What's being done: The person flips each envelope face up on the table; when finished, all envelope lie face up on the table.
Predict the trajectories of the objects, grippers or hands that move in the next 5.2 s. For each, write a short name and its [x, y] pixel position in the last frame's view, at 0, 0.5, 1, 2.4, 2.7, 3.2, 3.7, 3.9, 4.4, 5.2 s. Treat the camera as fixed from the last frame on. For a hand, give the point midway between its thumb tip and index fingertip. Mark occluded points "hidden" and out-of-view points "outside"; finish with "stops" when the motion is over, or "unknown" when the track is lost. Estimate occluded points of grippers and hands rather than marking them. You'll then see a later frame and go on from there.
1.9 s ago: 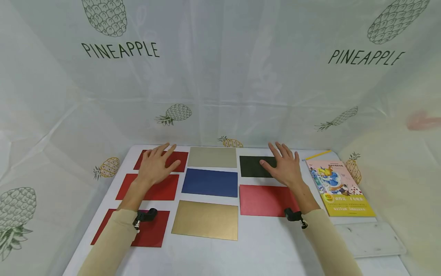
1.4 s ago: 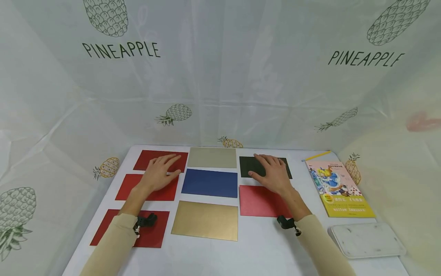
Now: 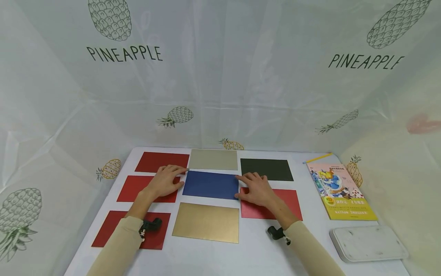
right hand: [237, 188] [237, 191] [238, 192] [238, 192] [238, 193] [237, 194] [238, 193] [238, 191] [239, 181] [241, 175]

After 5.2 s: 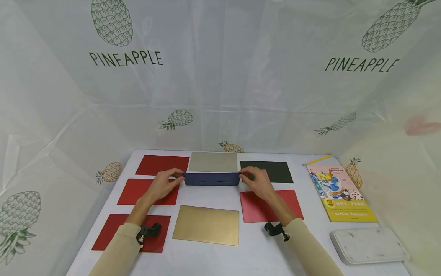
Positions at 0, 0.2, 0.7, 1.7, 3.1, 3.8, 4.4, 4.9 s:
left hand: [182, 180] [183, 179] [183, 177] [185, 179] [185, 187] [186, 186] [182, 205] [177, 210]
right hand: [241, 177] [241, 176] [242, 174] [237, 177] [236, 183] [236, 184] [234, 208] [236, 228]

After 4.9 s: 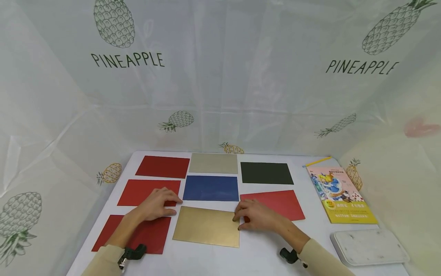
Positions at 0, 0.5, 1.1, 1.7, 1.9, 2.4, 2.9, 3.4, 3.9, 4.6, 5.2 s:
gold envelope: [208, 226] [208, 226] [208, 227] [207, 226] [207, 226] [207, 227] [207, 229] [207, 229] [205, 225] [204, 220] [204, 216]

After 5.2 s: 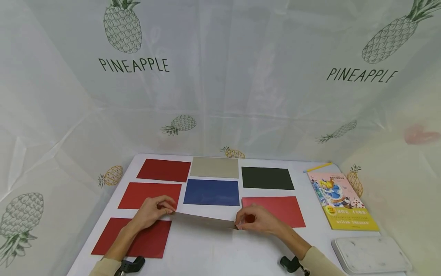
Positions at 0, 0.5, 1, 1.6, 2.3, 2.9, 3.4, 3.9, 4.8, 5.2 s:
gold envelope: [205, 220] [205, 214] [208, 211] [208, 211] [209, 212] [209, 218] [209, 222] [208, 225] stops
left hand: [173, 211] [174, 212] [175, 210] [178, 208] [180, 209] [182, 216] [182, 221] [181, 225] [180, 227] [183, 222]
right hand: [238, 230] [242, 218] [243, 212] [241, 209] [240, 208] [237, 214] [236, 217] [236, 220] [235, 223] [238, 220]

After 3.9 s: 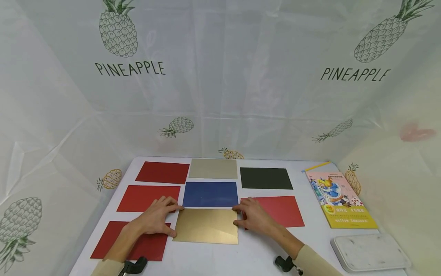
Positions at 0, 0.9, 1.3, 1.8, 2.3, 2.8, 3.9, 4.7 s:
left hand: [180, 226] [179, 228] [182, 223] [207, 210] [231, 205] [241, 203] [246, 204] [246, 205]
right hand: [235, 220] [234, 224] [236, 221] [260, 212] [292, 212] [296, 220] [296, 224] [299, 220]

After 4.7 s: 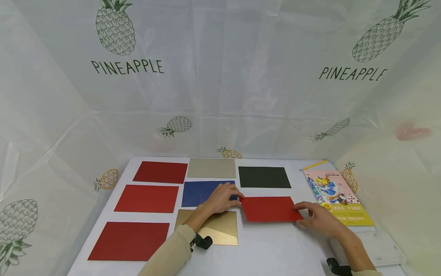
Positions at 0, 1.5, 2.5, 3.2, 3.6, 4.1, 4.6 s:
shiny red envelope: [271, 209] [268, 200] [268, 209] stops
left hand: [245, 204] [242, 198] [244, 209] [244, 214] [244, 214] [244, 214] [248, 194]
right hand: [298, 218] [299, 195] [293, 200] [292, 205] [292, 205] [292, 205] [291, 190]

